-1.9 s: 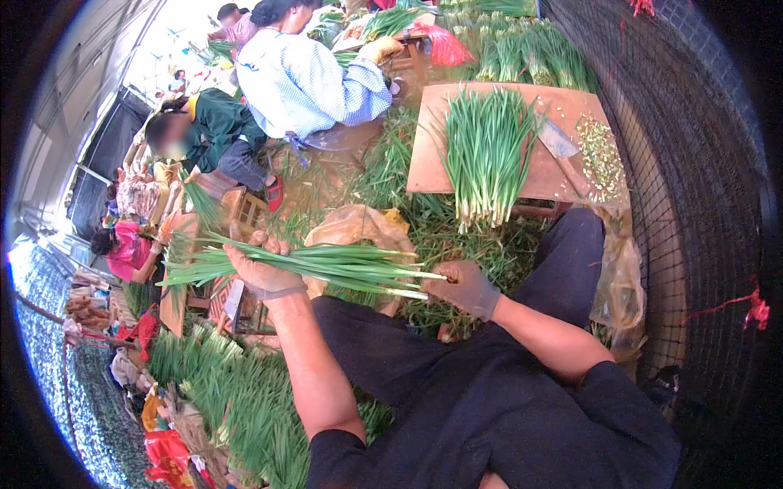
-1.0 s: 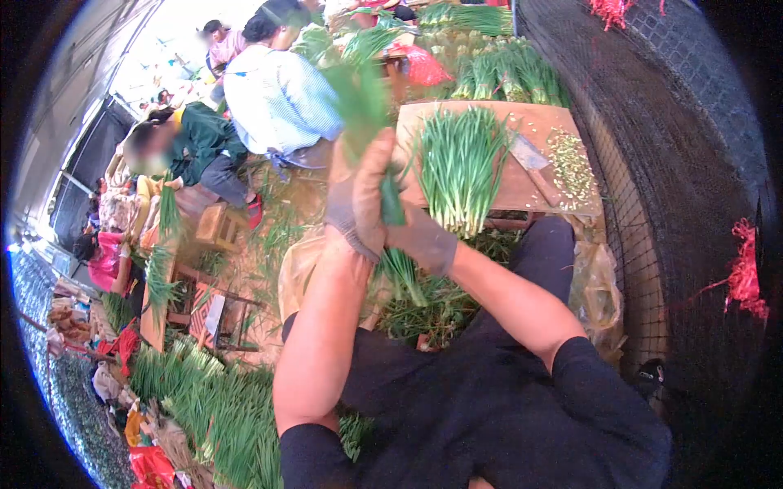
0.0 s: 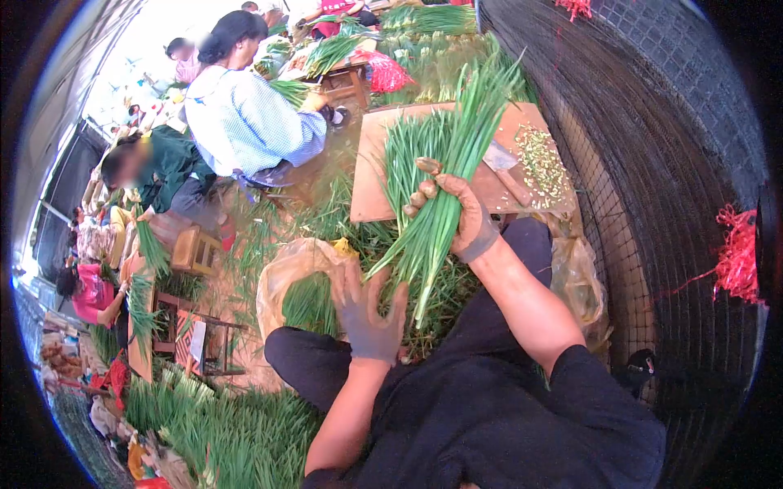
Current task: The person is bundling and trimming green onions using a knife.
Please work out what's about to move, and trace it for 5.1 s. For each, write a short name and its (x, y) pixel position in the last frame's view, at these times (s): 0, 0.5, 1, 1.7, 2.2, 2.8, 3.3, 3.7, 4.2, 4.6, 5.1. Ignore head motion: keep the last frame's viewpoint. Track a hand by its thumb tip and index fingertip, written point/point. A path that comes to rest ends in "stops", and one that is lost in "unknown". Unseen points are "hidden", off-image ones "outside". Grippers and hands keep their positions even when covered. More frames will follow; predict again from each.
small bunch of green onions: (453, 183) (472, 192) (463, 189) (456, 199) (473, 209) (544, 68) (493, 122) (451, 163) hidden hidden hidden
large bundle of green onions: (410, 165) (410, 165) (410, 165) (410, 165) (410, 165) (410, 165) (410, 165) (410, 165) (435, 165) (446, 157) (436, 159)
left hand: (396, 289)/(384, 276) (362, 315)/(355, 309) (396, 287)/(386, 274) (376, 260)/(380, 261) (357, 302)/(362, 311) (360, 299)/(372, 300) (374, 264)/(383, 266) (410, 185)/(394, 171) (409, 182)/(381, 175) (470, 204)/(469, 194) (491, 226)/(490, 213)
right hand: (444, 178)/(422, 165) (465, 173)/(443, 161) (449, 192)/(425, 175) (446, 213)/(416, 193) (488, 179)/(461, 165) (512, 90)/(506, 80) (481, 115)/(479, 118) (459, 138)/(454, 140) (482, 173)/(481, 171) (485, 159)/(483, 153) (465, 150)/(464, 153)

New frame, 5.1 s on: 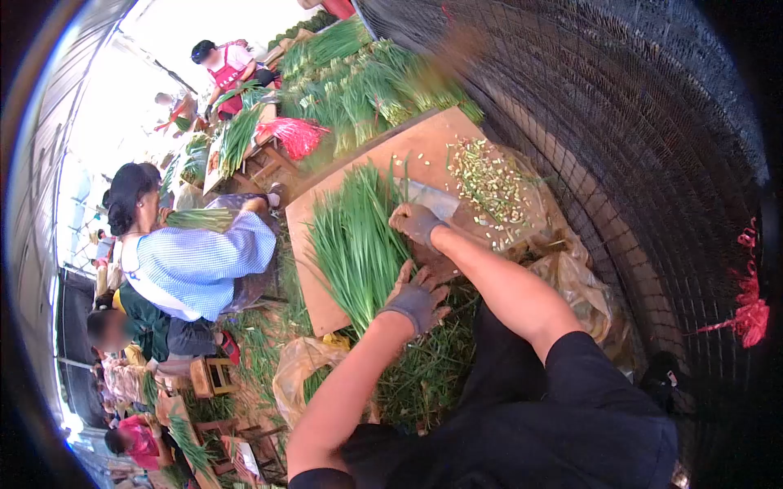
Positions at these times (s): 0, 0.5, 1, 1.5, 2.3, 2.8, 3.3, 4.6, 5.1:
large bundle of green onions: (363, 251) (367, 245) (363, 254) (357, 253) (349, 249) (349, 248) (346, 248) (365, 276) (365, 276)
left hand: (448, 310)/(445, 288) (421, 307)/(419, 285) (418, 311)/(416, 290) (416, 313)/(416, 290) (410, 311)/(411, 290) (410, 311)/(411, 290) (413, 310)/(411, 285) (315, 399)/(316, 386) (319, 419)/(320, 406)
right hand: (390, 223)/(392, 224) (442, 165)/(432, 174) (433, 233)/(444, 227) (371, 206)/(368, 197) (366, 214)/(363, 192) (373, 212)/(374, 199) (374, 199)/(363, 197) (429, 304)/(430, 287) (411, 289)/(420, 284)

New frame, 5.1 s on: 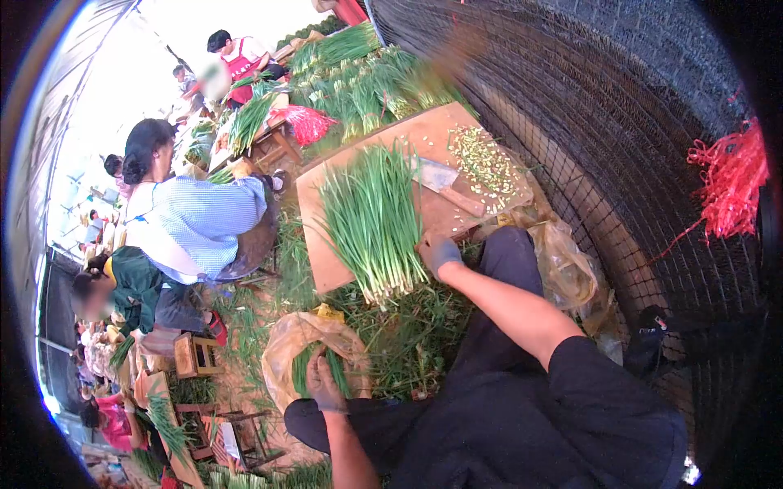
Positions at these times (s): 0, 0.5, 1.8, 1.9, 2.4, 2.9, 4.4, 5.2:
left hand: (324, 359)/(325, 348) (332, 361)/(334, 350) (357, 359)/(361, 353) (357, 361)/(360, 355) (362, 363)/(364, 355) (360, 363)/(362, 354) (408, 255)/(419, 258) (389, 253)/(361, 236)
right hand: (418, 242)/(425, 240) (455, 176)/(453, 168) (412, 223)/(416, 218) (416, 184)/(414, 193) (462, 212)/(464, 205) (428, 248)/(433, 260) (439, 282)/(436, 289) (438, 252)/(438, 252)

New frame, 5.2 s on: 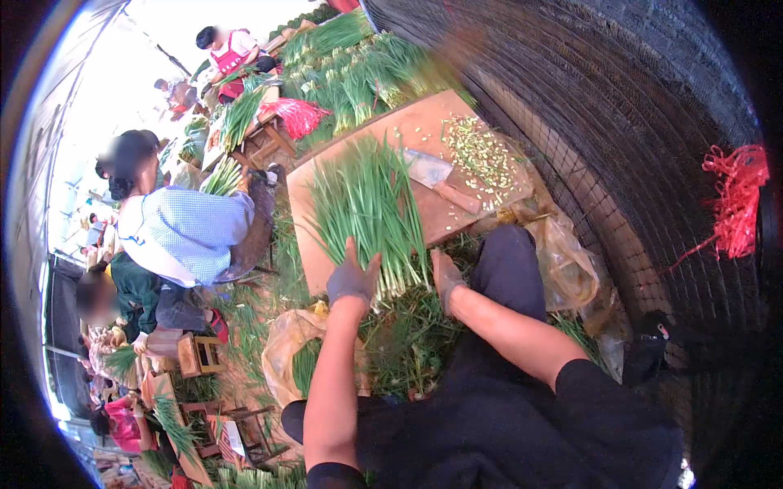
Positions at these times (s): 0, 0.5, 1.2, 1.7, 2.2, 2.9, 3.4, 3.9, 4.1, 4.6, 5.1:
red plastic tie string: hidden hidden hidden hidden hidden (696, 178) (410, 313) (385, 379) (383, 371) (379, 362) hidden
left hand: (375, 259)/(346, 241) (341, 336)/(327, 325) (343, 361)/(339, 350) (413, 367)/(412, 358) (410, 359)/(407, 353) (408, 360)/(405, 357) (401, 355)/(409, 336) (398, 376)/(394, 370) (390, 380)/(384, 371) (366, 364)/(368, 360) (356, 312)/(353, 317)
right hand: (431, 250)/(431, 249) (397, 258)/(408, 260) (452, 268)/(449, 257) (688, 311)/(683, 290) (693, 222)/(684, 197) (685, 189)/(678, 190) (424, 341)/(418, 346) (376, 397)/(371, 377) (391, 386)/(393, 376) (391, 360)/(389, 363) (424, 276)/(433, 270)

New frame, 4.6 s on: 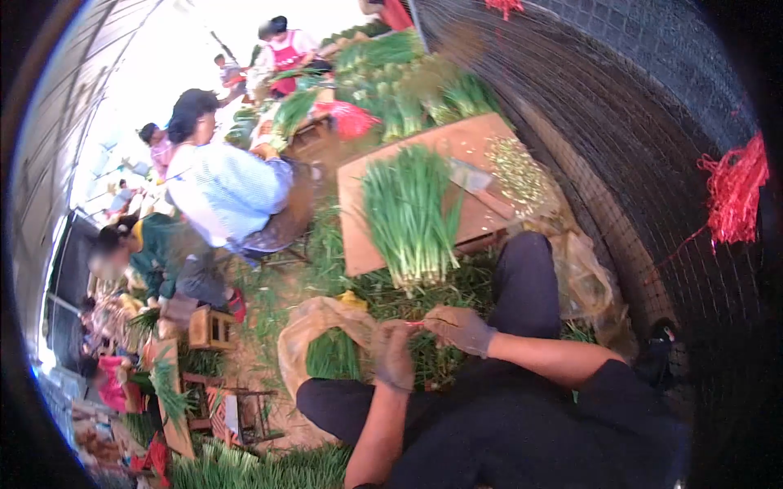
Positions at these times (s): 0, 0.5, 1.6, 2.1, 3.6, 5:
red plastic tie string: (416, 325) hidden hidden hidden (378, 248) (380, 248)
left hand: (404, 327)/(405, 324) (388, 299)/(383, 304) (375, 244)/(367, 250) (379, 242)/(380, 246) (378, 250)/(376, 248) (379, 251)/(377, 247)
right hand: (428, 323)/(425, 328) (457, 270)/(465, 267) (454, 228)/(452, 226) (448, 208)/(440, 218) (380, 244)/(385, 242) (378, 245)/(385, 242)

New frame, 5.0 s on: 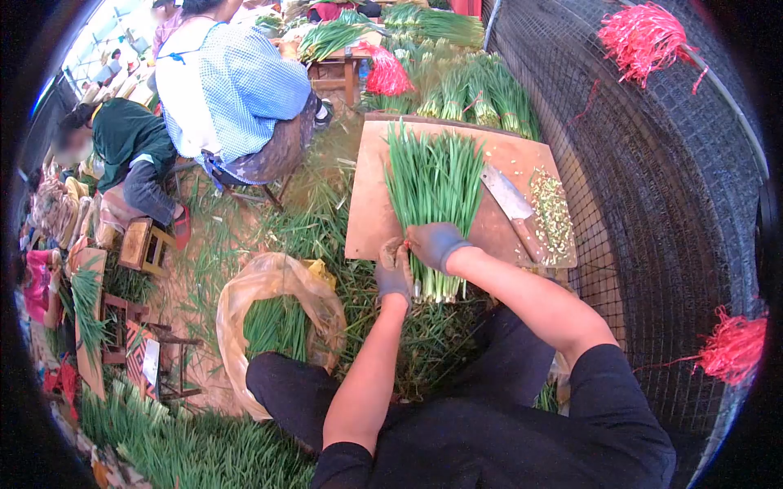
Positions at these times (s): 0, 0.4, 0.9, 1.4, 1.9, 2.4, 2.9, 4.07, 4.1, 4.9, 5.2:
large bundle of green onions: (434, 210) (434, 211) (434, 213) (447, 208) (448, 208) (448, 209) (437, 199) (437, 159) (437, 150) (509, 156) (495, 196)
red plastic tie string: (406, 244) (406, 244) (413, 243) (431, 240) (437, 239) (445, 240) (437, 233) hidden hidden (459, 235) hidden
left hand: (402, 246)/(400, 239) (406, 245)/(404, 239) (410, 243)/(404, 243) (427, 240)/(415, 237) (457, 258)/(414, 232) (456, 261)/(406, 233) (439, 201)/(403, 204) (429, 203)/(422, 187) (433, 199)/(424, 183) (515, 156)/(479, 142) (513, 161)/(495, 135)
right hand: (410, 243)/(417, 241) (411, 242)/(417, 240) (416, 248)/(419, 239) (432, 238)/(436, 222) (441, 225)/(440, 230) (474, 223)/(465, 228) (454, 213)/(464, 203) (462, 220)/(456, 179) (459, 213)/(455, 174) (497, 180)/(488, 169) (502, 206)/(474, 206)

